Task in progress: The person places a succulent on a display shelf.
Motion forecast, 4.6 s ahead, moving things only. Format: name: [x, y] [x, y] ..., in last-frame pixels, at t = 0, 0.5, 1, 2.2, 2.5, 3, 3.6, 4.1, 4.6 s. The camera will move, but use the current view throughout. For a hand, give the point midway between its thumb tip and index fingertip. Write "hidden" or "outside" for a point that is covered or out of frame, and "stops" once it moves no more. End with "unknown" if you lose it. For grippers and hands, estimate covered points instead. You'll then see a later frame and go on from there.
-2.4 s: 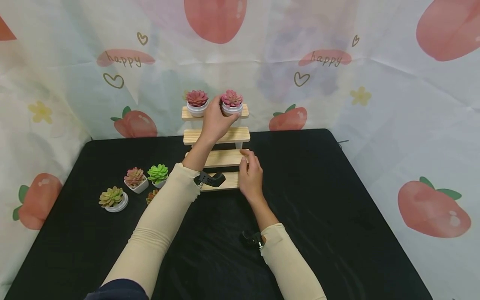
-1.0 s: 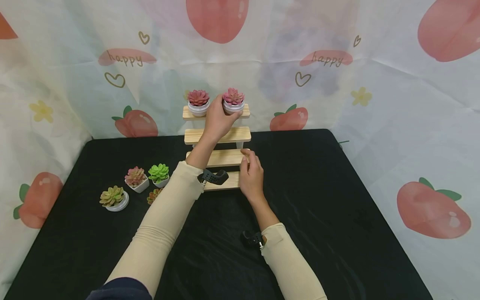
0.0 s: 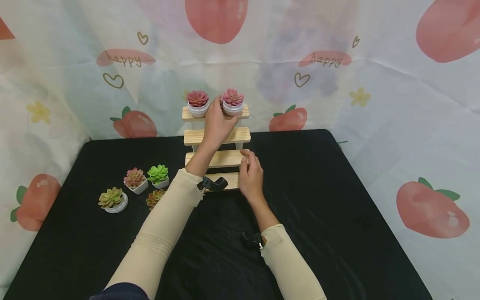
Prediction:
left hand: [239, 106] [236, 109] [233, 116] [218, 142] [213, 147] [203, 155] [186, 162] [161, 164] [146, 167]

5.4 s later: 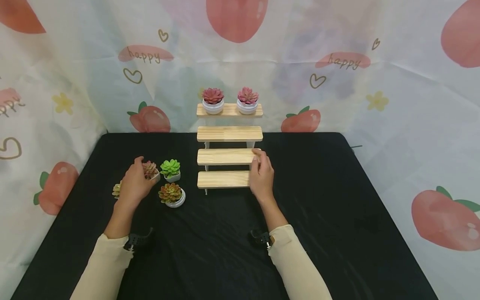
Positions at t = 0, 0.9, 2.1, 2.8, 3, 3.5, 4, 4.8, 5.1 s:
pink-green succulent in square white pot: [149, 172] [150, 169] [152, 155] [167, 152] [171, 151] [181, 147] [186, 145] [194, 140] [195, 137]
left hand: [159, 167] [160, 166] [164, 152] [178, 150] [182, 148] [192, 144] [197, 143] [206, 138] [206, 135]

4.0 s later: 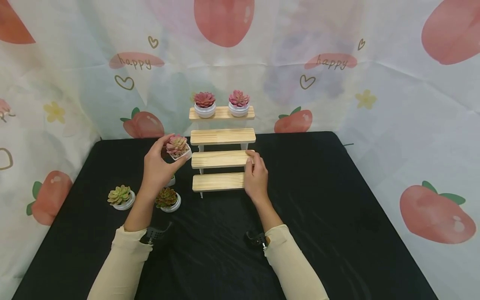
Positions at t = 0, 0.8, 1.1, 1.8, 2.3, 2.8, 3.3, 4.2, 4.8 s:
pink-green succulent in square white pot: [179, 149] [187, 144] [187, 141] [191, 134] [194, 133] [198, 129] [202, 129] [206, 128] [206, 128]
left hand: [190, 146] [199, 142] [199, 139] [203, 132] [205, 132] [208, 128] [212, 129] stops

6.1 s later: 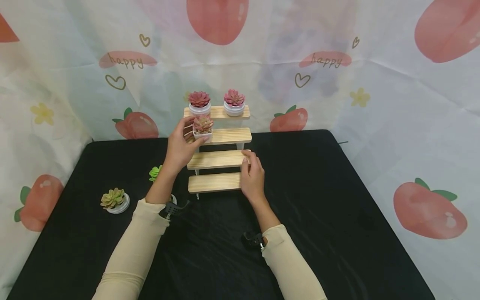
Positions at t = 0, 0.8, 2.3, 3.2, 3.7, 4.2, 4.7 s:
left hand: [211, 127] [210, 128] [179, 163] [170, 183] [170, 192] [171, 199] [172, 199]

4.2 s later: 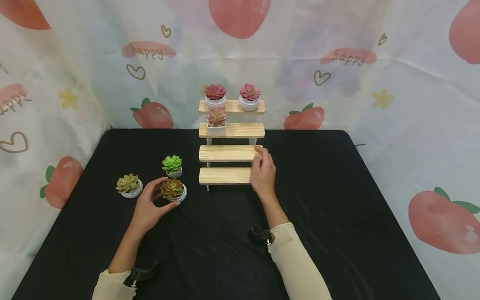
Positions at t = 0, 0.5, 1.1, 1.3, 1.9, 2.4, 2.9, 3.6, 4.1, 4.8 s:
brown-green succulent in round white pot: [174, 191] [174, 191] [174, 190] [174, 190] [177, 186] [194, 172] [210, 161] [221, 152] [225, 147] [235, 143]
left hand: [183, 190] [183, 190] [184, 190] [184, 189] [188, 185] [205, 172] [221, 161] [233, 152] [235, 148] [243, 143]

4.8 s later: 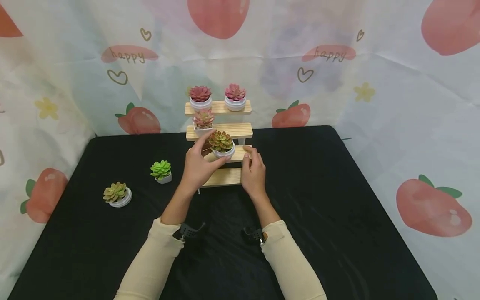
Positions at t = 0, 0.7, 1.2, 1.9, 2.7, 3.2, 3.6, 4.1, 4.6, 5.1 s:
brown-green succulent in round white pot: [222, 144] [231, 139] [233, 134] [235, 131] [236, 127] stops
left hand: [231, 143] [238, 140] [240, 135] [244, 132] [245, 128] stops

